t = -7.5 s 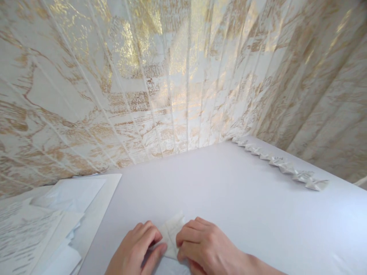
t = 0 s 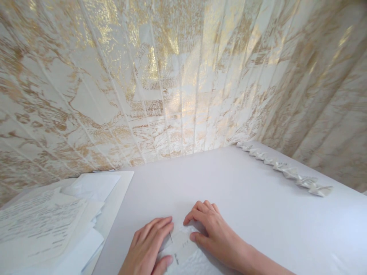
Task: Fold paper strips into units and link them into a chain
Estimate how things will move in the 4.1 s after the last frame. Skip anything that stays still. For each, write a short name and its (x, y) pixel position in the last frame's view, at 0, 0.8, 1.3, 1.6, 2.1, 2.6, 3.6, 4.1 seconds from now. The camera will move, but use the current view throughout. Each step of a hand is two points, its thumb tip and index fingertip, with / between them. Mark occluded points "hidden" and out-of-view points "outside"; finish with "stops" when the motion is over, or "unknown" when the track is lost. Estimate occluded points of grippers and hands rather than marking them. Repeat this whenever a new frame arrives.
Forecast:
small white folded paper: (179, 246) (175, 239) (178, 231) (180, 230) (183, 231) (182, 232) (178, 231) (188, 231)
right hand: (197, 234)/(185, 229) (193, 232)/(189, 239) (189, 240)/(189, 242) (192, 229)/(196, 233) (196, 230)/(199, 233) (196, 229)/(200, 231) (184, 252)/(177, 248) (213, 235)/(204, 235)

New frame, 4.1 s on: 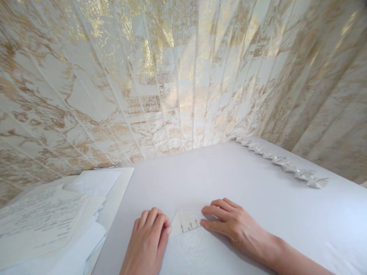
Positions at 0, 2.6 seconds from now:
small white folded paper: (187, 222) (181, 231)
left hand: (168, 227)/(168, 233) (179, 220)/(178, 221)
right hand: (210, 226)/(202, 226) (176, 226)/(161, 227)

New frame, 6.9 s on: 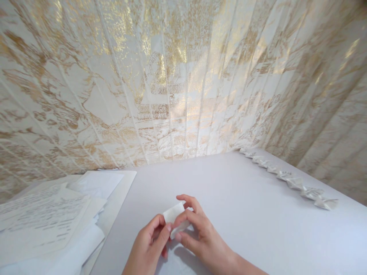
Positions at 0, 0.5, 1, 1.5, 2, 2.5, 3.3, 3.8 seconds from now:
small white folded paper: (176, 218) (179, 225) (183, 228) (173, 236) (178, 233) (181, 236) (184, 234) (185, 235)
left hand: (174, 221)/(169, 236) (176, 226)/(172, 239) (171, 220)/(173, 218) (169, 219)/(164, 222) (174, 227)/(173, 221) (169, 238)/(177, 240) (173, 233)/(173, 239) (177, 234)/(176, 235)
right hand: (178, 235)/(175, 232) (179, 233)/(180, 228) (183, 229)/(185, 239) (182, 233)/(172, 252) (176, 225)/(181, 234) (189, 239)/(182, 245) (196, 224)/(195, 232) (196, 221)/(196, 231)

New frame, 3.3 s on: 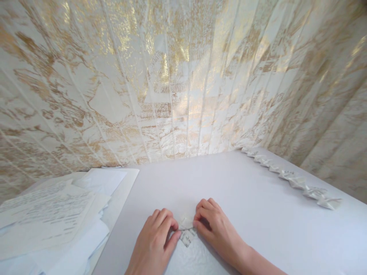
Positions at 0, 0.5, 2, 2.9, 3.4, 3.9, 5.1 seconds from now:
small white folded paper: (186, 230) (187, 231) (187, 235) (190, 235) (192, 242) (191, 239) (190, 229)
left hand: (175, 230)/(175, 235) (179, 230)/(177, 232) (174, 226)/(186, 220) (176, 231)/(188, 225) (186, 242)/(188, 246) (174, 244)/(185, 247) (178, 229)/(178, 237)
right hand: (198, 221)/(196, 229) (198, 217)/(197, 228) (191, 233)/(184, 233) (204, 232)/(194, 224) (195, 254)/(191, 240) (208, 232)/(201, 237) (200, 228)/(202, 234)

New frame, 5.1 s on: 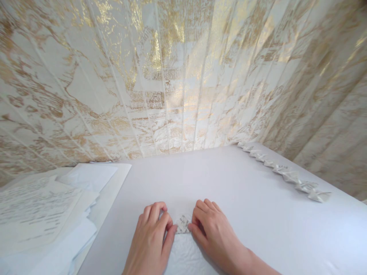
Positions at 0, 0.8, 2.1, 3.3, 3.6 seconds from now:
small white folded paper: (183, 225) (181, 227) (178, 220) (177, 224) (177, 229)
left hand: (171, 225)/(171, 233) (166, 228)/(182, 223) (174, 224)/(179, 217) (178, 224)/(175, 213) (176, 231)/(175, 219)
right hand: (194, 224)/(195, 230) (192, 233)/(182, 233) (185, 228)/(178, 222) (182, 224)/(174, 219) (185, 228)/(180, 226)

